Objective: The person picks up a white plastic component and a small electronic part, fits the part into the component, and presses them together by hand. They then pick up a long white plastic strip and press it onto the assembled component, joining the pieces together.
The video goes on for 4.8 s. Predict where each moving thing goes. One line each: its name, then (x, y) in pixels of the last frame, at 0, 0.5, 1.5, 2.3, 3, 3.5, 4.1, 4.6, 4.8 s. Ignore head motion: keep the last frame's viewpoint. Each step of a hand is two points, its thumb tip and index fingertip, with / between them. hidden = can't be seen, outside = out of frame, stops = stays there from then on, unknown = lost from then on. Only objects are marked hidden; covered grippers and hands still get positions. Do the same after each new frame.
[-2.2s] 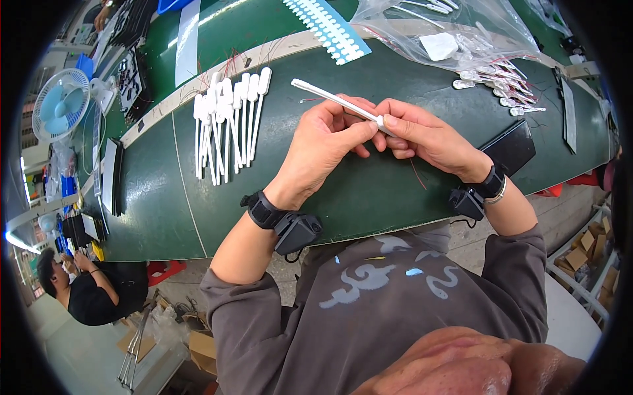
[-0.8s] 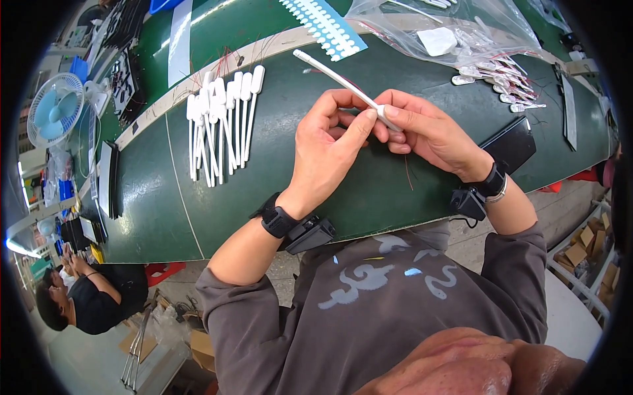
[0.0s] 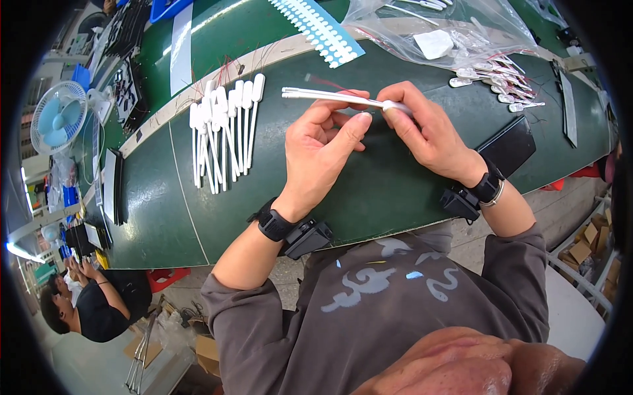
long white plastic component with cover strip and red wires: (346, 99) (346, 107) (347, 88) (354, 87) (351, 93) (354, 94) (353, 96) stops
left hand: (363, 115)/(365, 103) (355, 115)/(358, 103) (309, 88)/(309, 76) (308, 86)/(307, 77) (304, 85)/(302, 84) (310, 86)/(309, 90) stops
right hand: (388, 117)/(381, 112) (391, 119)/(383, 108) (387, 106)/(387, 93) (388, 104)/(388, 92) (386, 110)/(385, 100) (388, 106)/(392, 102) (387, 107)/(389, 101) (387, 111)/(385, 105) (387, 110)/(382, 101)

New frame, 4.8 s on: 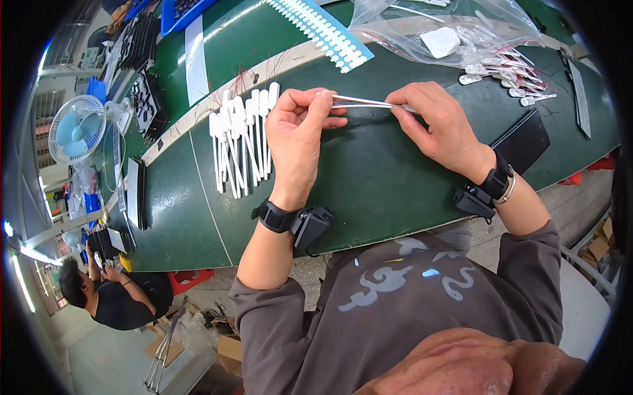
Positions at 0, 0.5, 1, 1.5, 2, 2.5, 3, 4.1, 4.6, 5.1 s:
long white plastic component with cover strip and red wires: (364, 103) (377, 109) (379, 113) (380, 113) stops
left hand: (325, 93)/(325, 97) (336, 98)/(337, 104) (341, 100)/(334, 112) (343, 104)/(330, 120) (340, 97)/(336, 109) (339, 101)/(342, 107) (350, 107)/(349, 95) (353, 111)/(353, 102) stops
right hand: (399, 111)/(393, 103) (393, 120)/(391, 114) (393, 122)/(396, 119) (394, 122)/(396, 119) (393, 125)/(396, 122) (395, 125)/(395, 124) (393, 124)/(383, 116) (395, 123)/(386, 113) stops

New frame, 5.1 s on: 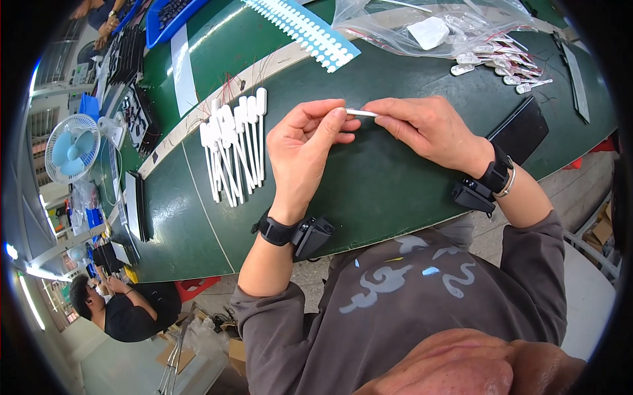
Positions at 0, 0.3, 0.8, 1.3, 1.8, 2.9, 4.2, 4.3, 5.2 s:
long white plastic component with cover strip and red wires: (374, 115) (377, 117) (376, 121) (375, 119) (374, 140) (362, 119) (342, 116) stops
left hand: (339, 113)/(342, 104) (348, 125)/(344, 113) (360, 131)/(352, 123) (356, 131)/(346, 124) (367, 148)/(358, 146) (358, 118)/(361, 111) (367, 121)/(368, 109) stops
right hand: (385, 120)/(371, 110) (385, 123)/(381, 112) (387, 126)/(384, 115) (386, 124)/(383, 113) (384, 144)/(381, 134) (388, 96)/(386, 129) (387, 127)/(367, 101) stops

